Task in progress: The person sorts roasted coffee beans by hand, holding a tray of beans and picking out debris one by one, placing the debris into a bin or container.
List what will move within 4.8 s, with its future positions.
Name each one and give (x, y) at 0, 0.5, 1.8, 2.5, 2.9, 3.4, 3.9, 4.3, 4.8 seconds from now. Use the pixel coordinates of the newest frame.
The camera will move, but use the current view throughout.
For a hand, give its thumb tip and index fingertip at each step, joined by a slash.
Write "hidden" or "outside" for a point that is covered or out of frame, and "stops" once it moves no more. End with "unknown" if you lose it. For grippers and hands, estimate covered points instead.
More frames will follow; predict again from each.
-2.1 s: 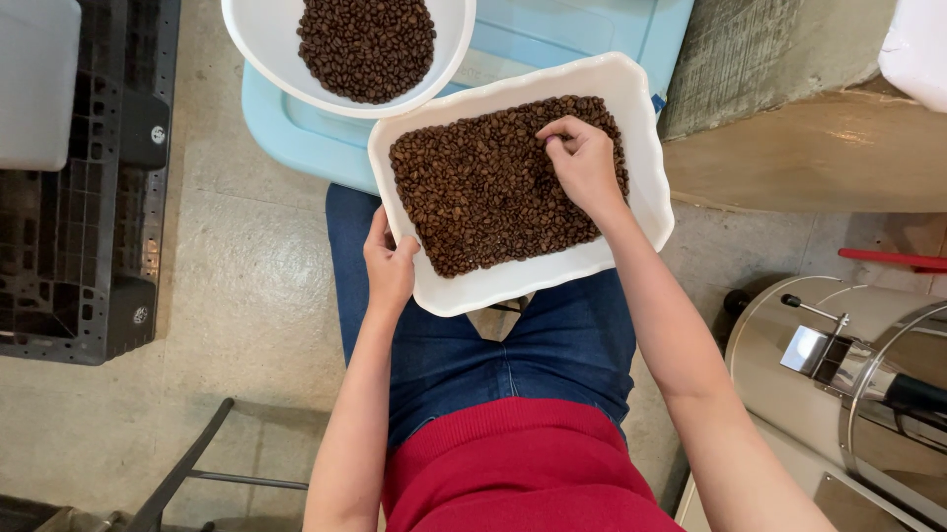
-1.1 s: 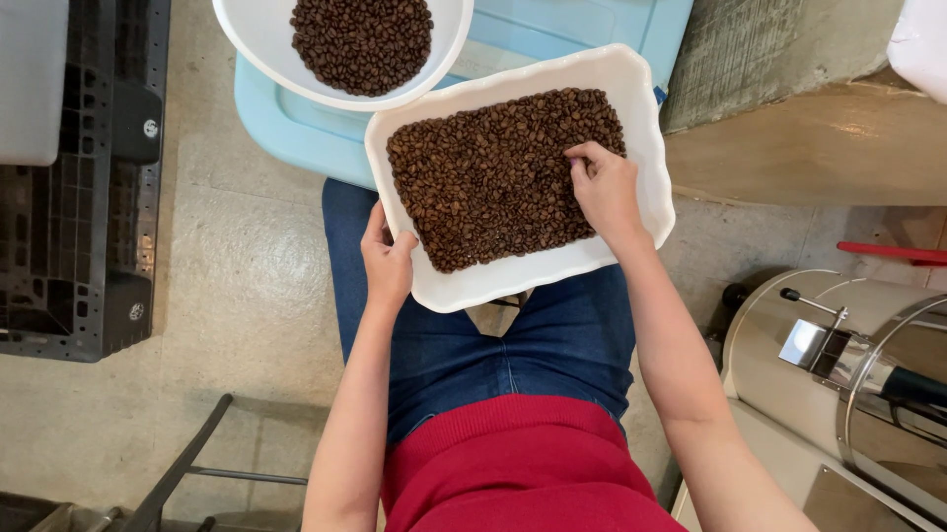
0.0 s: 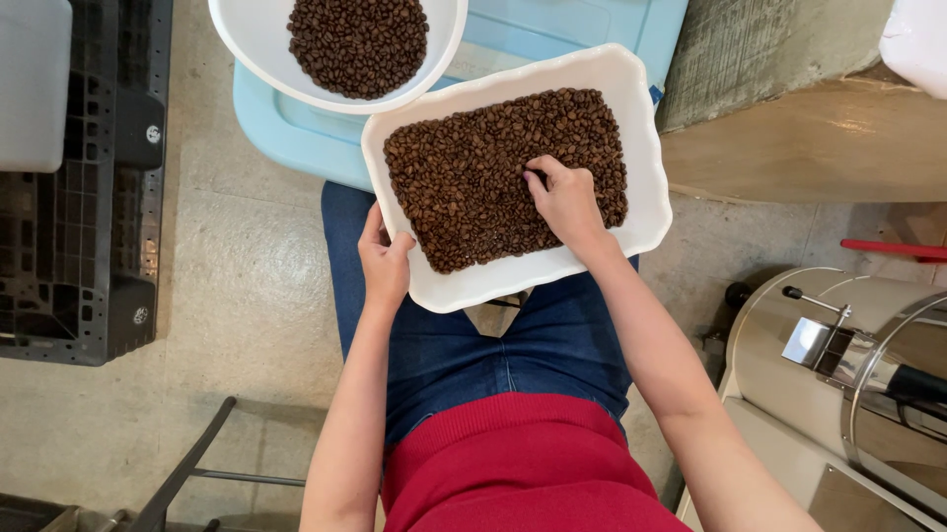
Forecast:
few picked coffee beans: hidden (530, 173) (475, 159) hidden hidden hidden hidden hidden hidden
right hand: (533, 174)/(526, 170) (537, 175)/(526, 171) (482, 108)/(433, 117) outside/(412, 1) (576, 126)/(580, 112) (487, 221)/(474, 220) (594, 160)/(586, 152) (574, 158)/(575, 148) (568, 153)/(558, 155)

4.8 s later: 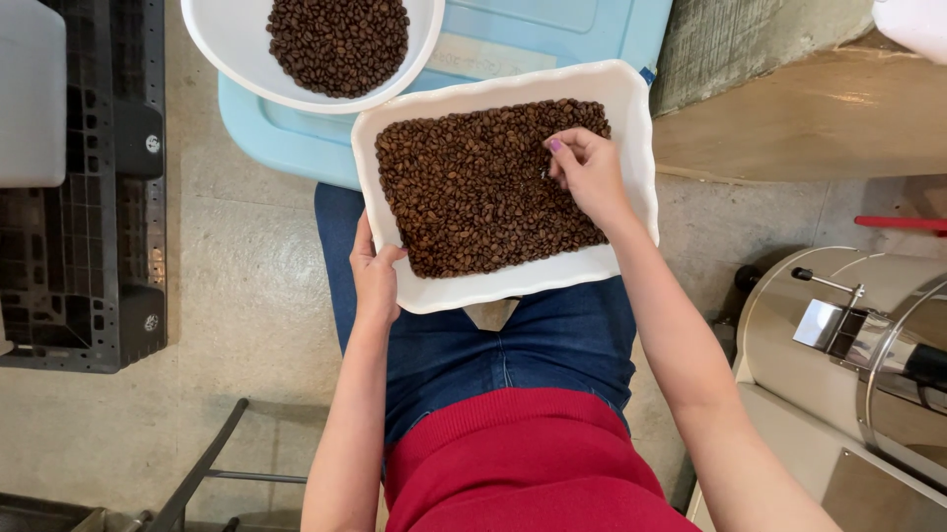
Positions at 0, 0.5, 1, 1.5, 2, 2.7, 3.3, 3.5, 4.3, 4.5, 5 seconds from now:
right hand: (556, 144)/(547, 146) (551, 154)/(531, 149) (545, 159)/(539, 151) (515, 141)/(513, 142) (482, 152)/(476, 148) (479, 169)/(462, 175) (463, 175)/(453, 175) (467, 178)/(457, 176) (437, 170)/(426, 164) (422, 168)/(416, 159) (457, 149)/(446, 159)

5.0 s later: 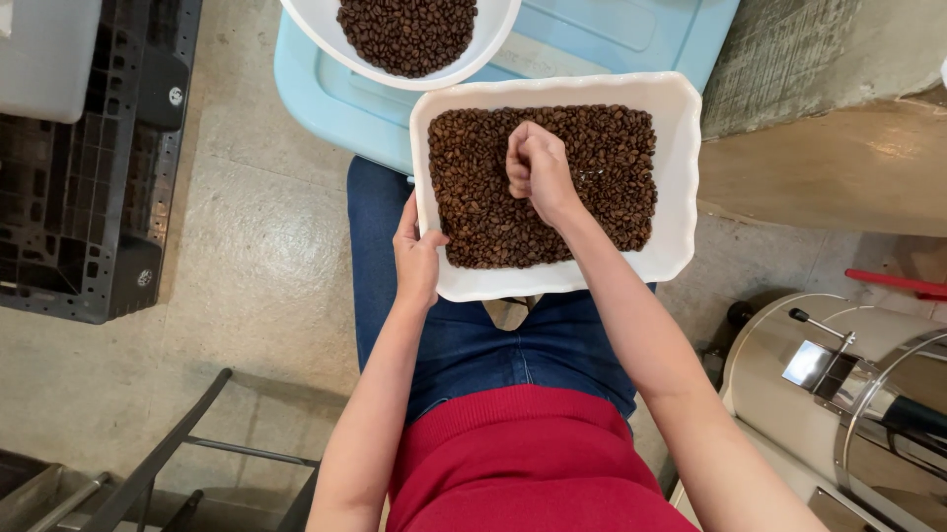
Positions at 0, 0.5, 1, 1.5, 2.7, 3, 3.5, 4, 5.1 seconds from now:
right hand: (519, 143)/(508, 151) (475, 171)/(466, 163) (503, 166)/(485, 175) (459, 187)/(446, 184) (469, 152)/(461, 164) (457, 136)/(443, 141) (449, 143)/(444, 144) (584, 163)/(568, 166) (596, 138)/(582, 131)

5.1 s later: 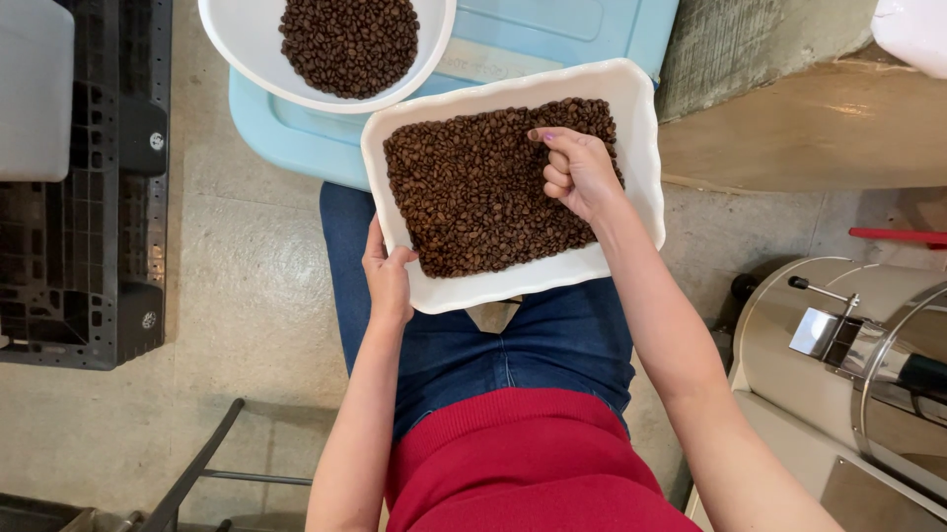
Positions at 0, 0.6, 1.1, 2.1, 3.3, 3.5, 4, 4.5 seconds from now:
right hand: (545, 137)/(531, 132) (535, 195)/(521, 209) (504, 219)/(492, 212) (536, 192)/(538, 197) (521, 210)/(516, 221) (513, 207)/(499, 220) (499, 252)/(484, 252) (519, 231)/(507, 224)

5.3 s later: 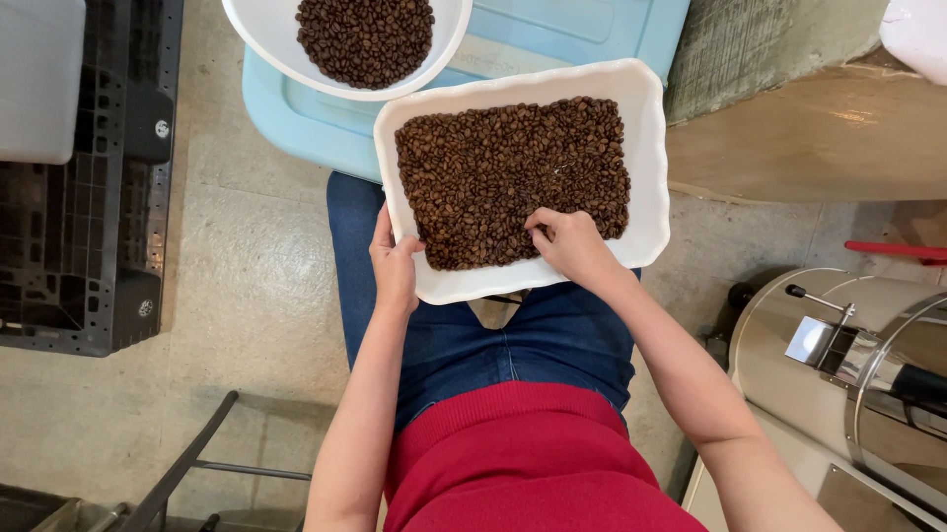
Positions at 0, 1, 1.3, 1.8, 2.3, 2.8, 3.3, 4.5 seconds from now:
right hand: (537, 232)/(527, 230) (510, 249)/(504, 242) (510, 235)/(505, 234) (565, 190)/(548, 186) (575, 180)/(528, 178) (567, 181)/(531, 177) (556, 195)/(531, 183) unknown

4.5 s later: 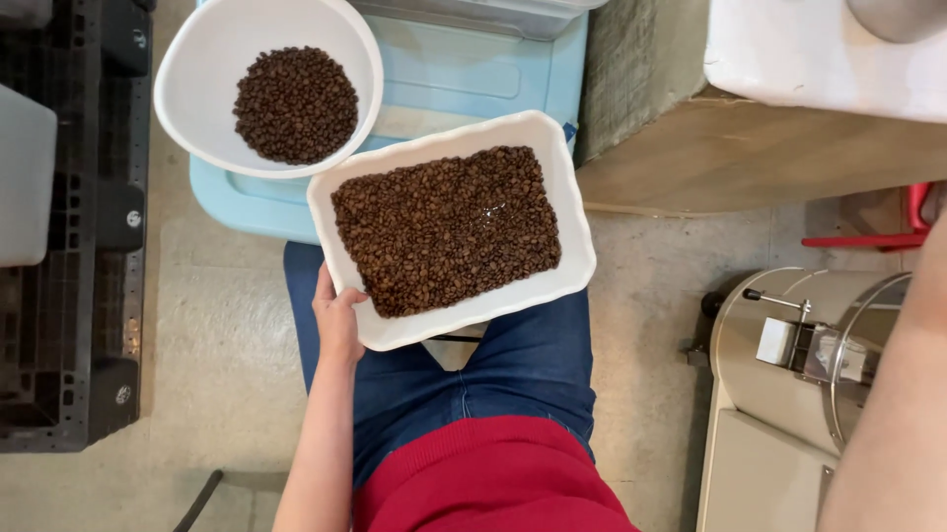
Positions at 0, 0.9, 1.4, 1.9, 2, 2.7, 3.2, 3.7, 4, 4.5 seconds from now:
white rectangular tray of coffee beans: (451, 229) (463, 249) (464, 246) stops
gray metal cup of beans: (903, 13) (623, 66) (492, 91) (473, 85) (474, 86) (484, 94) stops

